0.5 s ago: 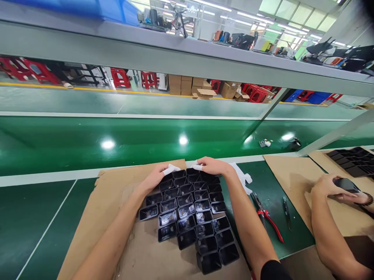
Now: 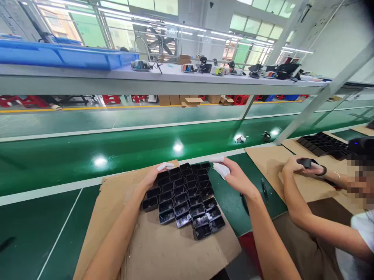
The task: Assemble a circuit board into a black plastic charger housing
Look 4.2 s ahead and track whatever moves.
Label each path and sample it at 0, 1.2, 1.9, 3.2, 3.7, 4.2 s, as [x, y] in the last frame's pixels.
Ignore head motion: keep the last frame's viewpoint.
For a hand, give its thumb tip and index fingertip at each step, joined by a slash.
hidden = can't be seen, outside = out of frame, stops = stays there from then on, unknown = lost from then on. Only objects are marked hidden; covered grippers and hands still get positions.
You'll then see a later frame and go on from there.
black plastic charger housing: [164, 170] [138, 209] hidden hidden hidden [139, 218]
circuit board with plug cap: [240, 139] [240, 139] [240, 139] [240, 139] [199, 143] [194, 142]
left hand: [168, 164]/[173, 165] [142, 213]/[131, 209] unknown
right hand: [215, 166]/[210, 160] [227, 208]/[224, 203] [224, 208]/[221, 206] [225, 196]/[221, 197] [204, 149]/[200, 145] [197, 149]/[196, 145]

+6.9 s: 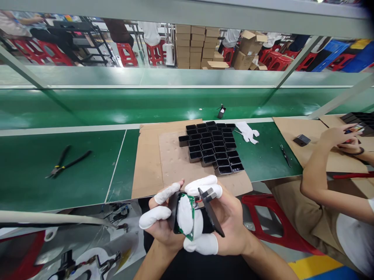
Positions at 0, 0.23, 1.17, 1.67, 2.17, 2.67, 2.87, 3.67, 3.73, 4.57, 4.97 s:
black plastic charger housing: hidden [175, 213] [176, 209] [179, 203] [180, 205] [182, 198] [187, 201] [184, 194] [185, 195] [183, 191] [160, 168]
circuit board with plug cap: [189, 215] [189, 215] [190, 212] [189, 203] [186, 195] [183, 178] [187, 181] [187, 173] [186, 173] [181, 177] [157, 162]
right hand: [182, 245]/[192, 193] [183, 246]/[192, 195] [183, 238]/[193, 193] [182, 225]/[192, 189] [181, 226]/[192, 179] [191, 221]/[200, 181] [198, 225]/[203, 186] [187, 182]/[190, 175] [187, 182]/[190, 175] [191, 187]/[191, 170] [189, 178]/[190, 173]

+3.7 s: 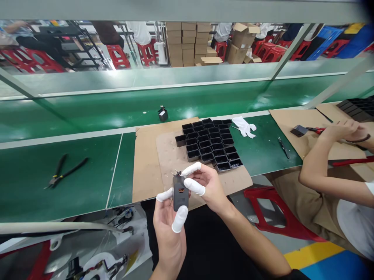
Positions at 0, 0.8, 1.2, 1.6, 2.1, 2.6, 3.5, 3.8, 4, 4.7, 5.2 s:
black plastic charger housing: [181, 195] [179, 191] [157, 171] [133, 170] [132, 172] [136, 180] [147, 182] [150, 182] [167, 184] [192, 188] [188, 192]
circuit board with plug cap: [178, 175] [175, 179] [154, 164] [129, 167] [118, 167] [136, 168] [136, 169] [155, 171] [165, 172] [183, 174] [178, 178]
left hand: [184, 204]/[173, 194] [180, 197]/[169, 184] [158, 177]/[153, 173] [138, 175]/[135, 172] [127, 175]/[121, 172] [126, 191]/[130, 177] [137, 180]/[136, 173] [142, 189]/[150, 179] [163, 184]/[169, 177] [192, 193]/[187, 181] [187, 194]/[180, 183]
right hand: [182, 183]/[185, 175] [187, 187]/[186, 170] [187, 178]/[187, 173] [186, 176]/[185, 177] [187, 177]/[186, 178] [187, 179]/[186, 178] [186, 178]/[185, 180] [205, 174]/[202, 172] [223, 177]/[222, 174] [202, 206]/[208, 192] [200, 206]/[205, 195]

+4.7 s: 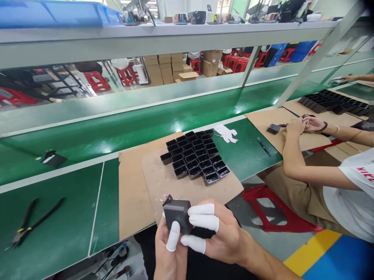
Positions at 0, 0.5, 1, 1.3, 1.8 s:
black plastic charger housing: [178, 215] [175, 221] [173, 223] [175, 223] [176, 224]
circuit board with plug cap: [167, 202] [163, 207] [161, 210] [161, 211] [162, 214]
left hand: [179, 222]/[176, 206] [175, 223]/[170, 209] [175, 227]/[169, 218] [175, 229]/[170, 218] [180, 230]/[170, 217]
right hand: [187, 236]/[191, 220] [186, 237]/[188, 224] [188, 241]/[189, 230] [189, 242]/[191, 232] [191, 239]/[193, 230]

